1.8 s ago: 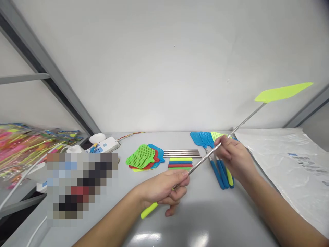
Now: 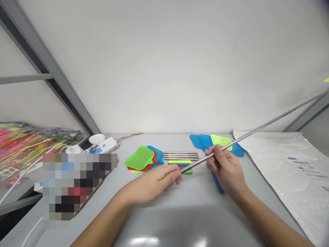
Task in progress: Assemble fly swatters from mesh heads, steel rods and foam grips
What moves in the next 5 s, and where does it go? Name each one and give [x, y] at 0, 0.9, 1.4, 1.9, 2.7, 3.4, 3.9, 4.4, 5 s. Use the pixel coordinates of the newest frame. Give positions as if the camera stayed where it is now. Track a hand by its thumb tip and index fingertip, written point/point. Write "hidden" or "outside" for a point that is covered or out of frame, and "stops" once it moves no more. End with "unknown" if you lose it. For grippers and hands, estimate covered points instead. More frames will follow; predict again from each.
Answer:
neon yellow telescopic fly swatter: [239, 140] [242, 143] [247, 151] [232, 151] [243, 166] [225, 150] [207, 161] [198, 148] [197, 157]
left hand: [181, 171]/[179, 185] [176, 158]/[172, 170] [185, 166]/[181, 167] [166, 167]/[167, 168] [179, 175]/[175, 177] [169, 166]/[167, 168] [173, 171]/[171, 172] [166, 162]/[165, 166] [171, 166]/[170, 170]
right hand: [216, 146]/[208, 155] [238, 137]/[227, 143] [204, 154]/[191, 153] [240, 137]/[223, 135] [207, 154]/[188, 159] [246, 138]/[228, 133] [198, 157]/[182, 151] [224, 140]/[222, 145] [215, 151]/[216, 163]

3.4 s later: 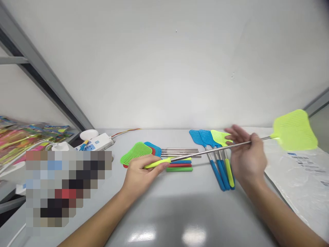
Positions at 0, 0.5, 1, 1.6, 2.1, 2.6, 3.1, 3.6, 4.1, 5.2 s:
neon yellow telescopic fly swatter: [230, 147] [210, 159] [201, 145] [199, 154] [207, 150] [193, 153] [184, 158] [218, 150] [214, 153] [215, 156]
left hand: [168, 164]/[167, 166] [173, 170]/[170, 171] [165, 160]/[164, 164] [172, 165]/[170, 168] [180, 176]/[185, 169] [196, 203]/[191, 199] [199, 213]/[192, 213] [178, 173]/[176, 180] [176, 171]/[172, 179] [172, 164]/[168, 170]
right hand: [252, 134]/[232, 129] [201, 155]/[183, 148] [230, 136]/[227, 141] [219, 148]/[220, 161] [189, 163]/[185, 165] [187, 164]/[196, 176] [183, 172]/[185, 185] [216, 153]/[216, 149] [211, 153]/[213, 150] [218, 165]/[211, 155]

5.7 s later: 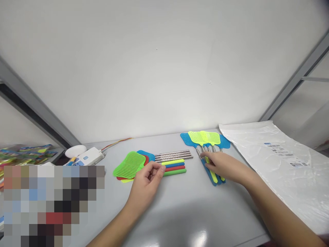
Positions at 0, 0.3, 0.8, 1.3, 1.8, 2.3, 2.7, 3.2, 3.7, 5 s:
neon yellow telescopic fly swatter: [206, 156] [206, 156] [195, 157] stops
green foam grip: [174, 172] [174, 172] [174, 172] [173, 179] [173, 180] [162, 186] [162, 184] [161, 185] [160, 185] hidden
telescopic steel rod: [172, 152] [172, 152] [172, 152] [172, 154] [172, 153] [182, 130] [173, 152] [168, 153] [160, 160] hidden
left hand: [165, 167]/[163, 175] [164, 167]/[162, 175] [166, 177]/[166, 180] [167, 183]/[163, 182] [168, 187]/[164, 185] [171, 182]/[167, 181] [170, 182]/[163, 182] [168, 183]/[164, 183] [167, 183]/[161, 185] unknown
right hand: [209, 163]/[201, 158] [208, 162]/[202, 159] [194, 157]/[191, 156] [167, 152]/[168, 155] [168, 153]/[168, 155] [179, 127]/[178, 125] [170, 147]/[172, 147] [162, 154]/[162, 157] [154, 159]/[150, 166] [143, 161]/[150, 179]

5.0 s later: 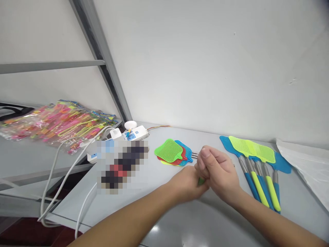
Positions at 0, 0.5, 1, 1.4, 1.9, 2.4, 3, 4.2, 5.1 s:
green foam grip: hidden [201, 181] [202, 179] [194, 176] [191, 175] [190, 184] [191, 196] [184, 194] [184, 199]
telescopic steel rod: hidden hidden hidden [198, 156] [195, 155] [197, 159] [207, 169] [208, 173] [203, 174]
green mesh swatter head: [169, 151] [169, 151] [169, 151] [169, 151] [166, 152] [168, 143] [241, 141] [240, 151] [236, 155]
right hand: [202, 150]/[203, 169] [203, 149]/[203, 168] [206, 151]/[204, 170] [184, 131]/[181, 138] [163, 153]/[170, 143] [166, 135]/[172, 138] [251, 145]/[246, 153] [242, 152]/[241, 162] [235, 157]/[244, 182]

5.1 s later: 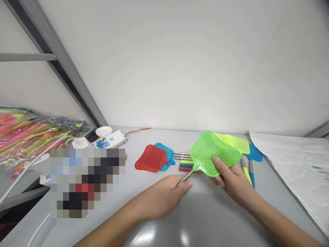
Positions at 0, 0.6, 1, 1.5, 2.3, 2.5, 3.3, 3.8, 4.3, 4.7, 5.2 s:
green foam grip: [162, 214] [162, 219] [160, 223] [155, 225] [154, 223] [152, 224] [153, 222] [152, 222] [150, 224] [150, 219] [152, 225]
telescopic steel rod: [182, 180] [185, 189] [192, 181] [200, 173] [221, 167] [219, 167] [230, 157] [245, 151] [243, 152] [259, 142] [259, 143]
green mesh swatter head: [214, 154] [215, 155] [223, 147] [245, 134] [307, 114] [301, 116] outside outside outside outside outside
left hand: [193, 178]/[191, 197] [193, 177]/[198, 195] [195, 176]/[191, 194] [194, 180]/[190, 198] [195, 186]/[188, 203] [195, 186]/[187, 204] [195, 182]/[186, 203] [193, 184]/[184, 203] [196, 184]/[186, 205] [192, 183]/[182, 202] [192, 177]/[191, 207]
right hand: [212, 157]/[223, 181] [205, 170]/[221, 197] [216, 155]/[225, 175] [233, 142]/[237, 164] [248, 136]/[250, 160] [245, 136]/[242, 153] [223, 154]/[215, 166] [253, 135]/[248, 149] [212, 165]/[203, 177] [254, 136]/[246, 150] [210, 166]/[206, 169]

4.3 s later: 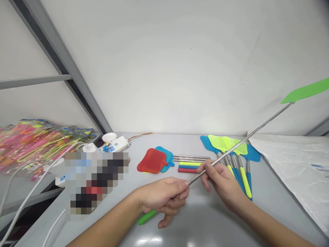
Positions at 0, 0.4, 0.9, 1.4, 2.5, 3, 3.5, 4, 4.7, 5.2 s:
green foam grip: [150, 215] [149, 211] [151, 216] hidden [146, 143] [174, 162] [160, 155] [144, 150] [185, 172] [163, 155]
telescopic steel rod: [231, 151] [243, 141] [244, 142] [252, 153] [254, 152] [281, 171] [257, 158] [229, 150] [235, 173] [204, 154]
green mesh swatter head: [308, 91] [328, 81] [326, 77] hidden outside outside outside outside [299, 173] [265, 153]
left hand: [190, 180]/[182, 200] [187, 180]/[178, 197] [187, 175]/[186, 202] [183, 178]/[175, 191] [139, 136]/[137, 145] [169, 154]/[166, 168] [149, 148]/[146, 161] [136, 143]/[132, 153] [179, 165]/[170, 182] [152, 148]/[149, 163]
right hand: [204, 163]/[197, 176] [241, 136]/[236, 149] [203, 165]/[201, 168] [207, 166]/[202, 171] [229, 143]/[219, 147] [216, 158]/[199, 156] [252, 139]/[226, 137] [262, 134]/[241, 130] [219, 154]/[196, 155] [238, 146]/[212, 146]

